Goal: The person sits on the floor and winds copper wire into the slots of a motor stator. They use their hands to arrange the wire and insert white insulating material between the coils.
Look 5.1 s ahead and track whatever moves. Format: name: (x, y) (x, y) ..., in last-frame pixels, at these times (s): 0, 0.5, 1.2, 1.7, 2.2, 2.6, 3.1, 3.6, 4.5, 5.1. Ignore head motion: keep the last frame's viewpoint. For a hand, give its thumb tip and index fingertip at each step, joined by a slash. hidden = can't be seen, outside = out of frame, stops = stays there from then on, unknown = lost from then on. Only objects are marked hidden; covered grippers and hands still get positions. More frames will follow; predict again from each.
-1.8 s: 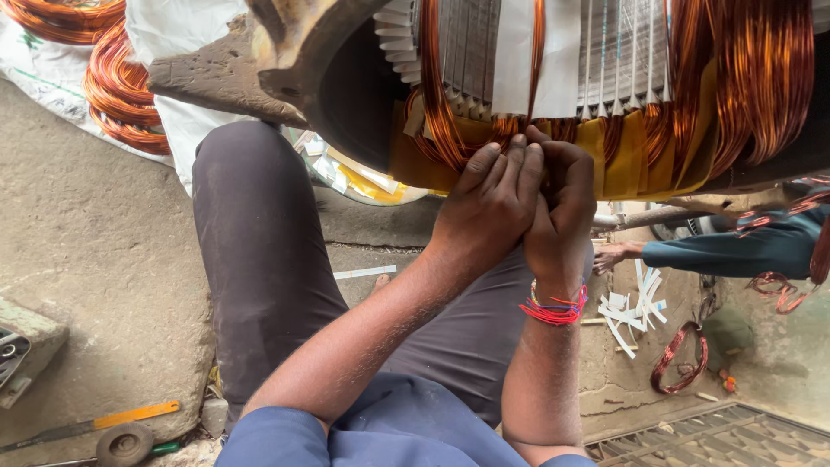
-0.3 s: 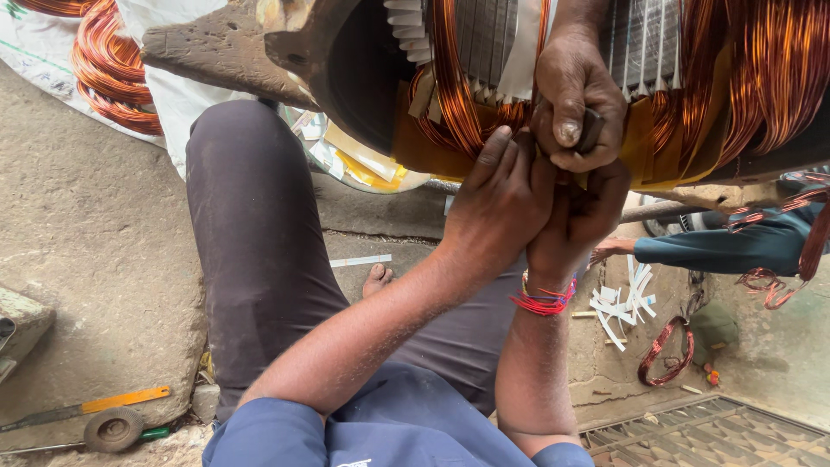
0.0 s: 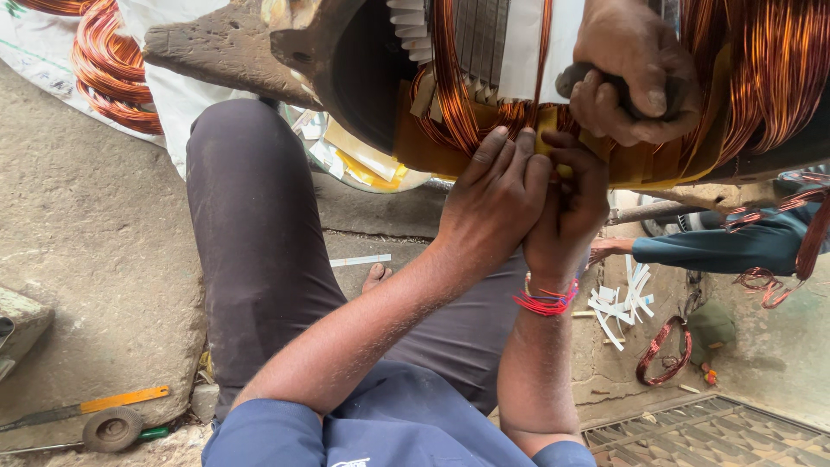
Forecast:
left hand: (533, 176)/(529, 160) (529, 179)/(532, 156) (521, 189)/(536, 166) (515, 197)/(537, 161) (510, 202)/(535, 160) (514, 200)/(537, 158) (514, 202)/(536, 157) (514, 198)/(534, 157) (507, 203)/(533, 156) (521, 200)/(535, 167)
right hand: (554, 175)/(555, 153) (531, 166)/(541, 117) (515, 194)/(542, 130) (507, 190)/(562, 128) (500, 192)/(557, 127) (517, 181)/(555, 125) (514, 181)/(556, 127) (521, 175)/(562, 128) (528, 179)/(562, 130) (518, 186)/(559, 134)

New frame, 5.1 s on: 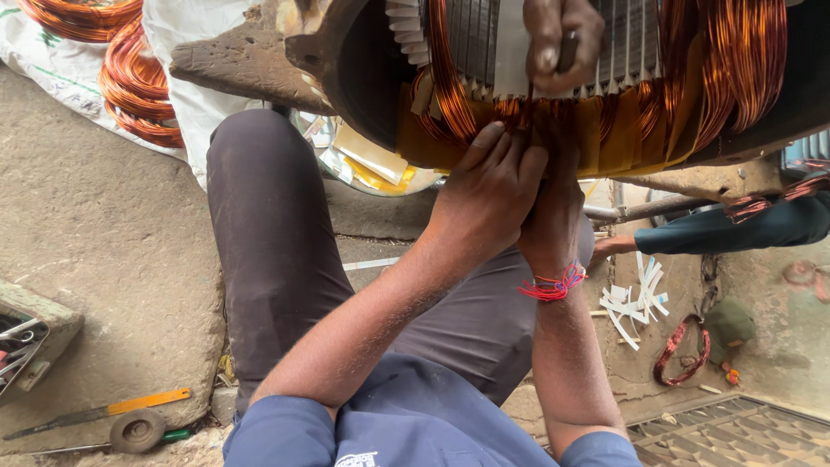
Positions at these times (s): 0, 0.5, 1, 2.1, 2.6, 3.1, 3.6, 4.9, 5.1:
left hand: (519, 183)/(531, 150) (517, 193)/(529, 162) (513, 190)/(527, 163) (535, 186)/(527, 159) (536, 184)/(526, 160) (538, 184)/(526, 161) (537, 187)/(526, 166) (523, 189)/(521, 177) (520, 192)/(527, 162)
right hand: (516, 171)/(553, 118) (519, 173)/(564, 136) (512, 174)/(539, 128) (513, 175)/(536, 137) (519, 173)/(539, 132) (516, 169)/(537, 135) (518, 166)/(537, 137) (514, 172)/(560, 140) (511, 179)/(558, 143)

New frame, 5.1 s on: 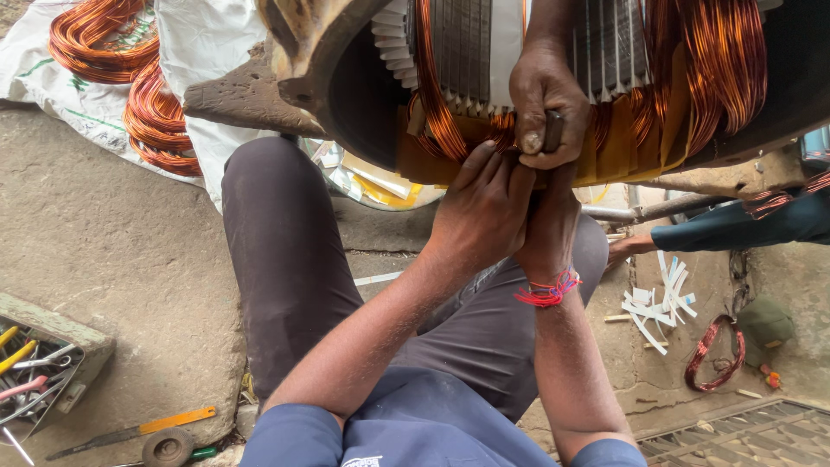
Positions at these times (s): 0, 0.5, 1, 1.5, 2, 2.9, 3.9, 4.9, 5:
copper wire coil: (449, 137) (442, 140) (426, 152) (448, 150) outside hidden (459, 121) (444, 138) (451, 144)
white insulating paper strip: (504, 52) (504, 52) (504, 52) (504, 52) (504, 52) (504, 52) (504, 52) (483, 16) (481, 18)
left hand: (517, 196)/(522, 166) (512, 198)/(518, 172) (575, 201)/(528, 132) (586, 220)/(550, 144) (691, 376)/(719, 317) (622, 379)/(632, 336) (580, 247)/(572, 145) outside outside
right hand: (509, 183)/(554, 144) (506, 184)/(525, 142) (523, 194)/(489, 198) (561, 197)/(539, 152) (583, 299)/(583, 284) (562, 353)/(577, 345) (515, 188)/(554, 135) (502, 212)/(520, 146) (503, 211)/(520, 146)

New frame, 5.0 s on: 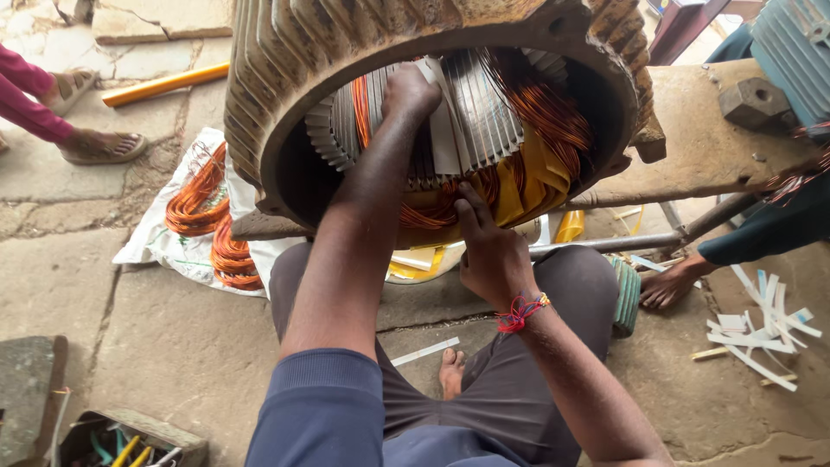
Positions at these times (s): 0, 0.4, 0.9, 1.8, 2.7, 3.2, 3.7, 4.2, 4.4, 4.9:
copper wire coil: (415, 215) (434, 215) (432, 212) (433, 219) (430, 217) (429, 213) (436, 217) (434, 227) (429, 221) (442, 219)
white insulating paper strip: (441, 123) (441, 135) (443, 126) (430, 106) (435, 127) (419, 90) (445, 105) (438, 105) (426, 109) (432, 114)
white insulating paper strip: (462, 123) (462, 123) (462, 123) (462, 123) (462, 123) (462, 123) (482, 114) (470, 108) (458, 98) (472, 133)
left hand: (432, 72)/(415, 78) (439, 94)/(434, 95) (439, 94)/(440, 102) (446, 98)/(437, 105) (439, 105)/(408, 80) (444, 94)/(429, 91) (472, 126)/(453, 134) (450, 132)/(443, 129) (450, 138)/(438, 135) (458, 157)/(430, 147)

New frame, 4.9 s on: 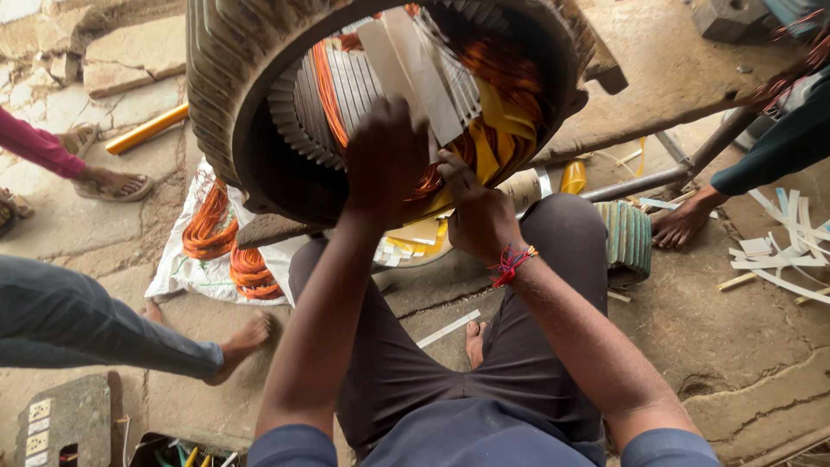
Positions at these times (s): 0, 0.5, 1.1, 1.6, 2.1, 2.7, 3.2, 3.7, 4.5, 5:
copper wire coil: (425, 188) (362, 171) (357, 174) (354, 167) (356, 161) (351, 162) (347, 162) (346, 160) (341, 182) (342, 179)
white insulating paper strip: (397, 86) (400, 121) stops
left hand: (429, 125)/(402, 120) (425, 193)/(412, 203) (359, 179)/(360, 164) (355, 164)/(369, 165) (358, 163)/(367, 154) (350, 167)/(350, 144) (347, 164)/(348, 141) (349, 162)/(345, 134) (339, 181)/(341, 160) (344, 181)/(327, 150)
right hand: (460, 211)/(442, 168) (457, 214)/(439, 166) (453, 219)/(437, 169) (448, 226)/(439, 172) (448, 221)/(442, 169) (445, 222)/(441, 172) (439, 215)/(438, 168) (442, 212)/(437, 167) (435, 226)/(424, 178) (439, 224)/(425, 176)

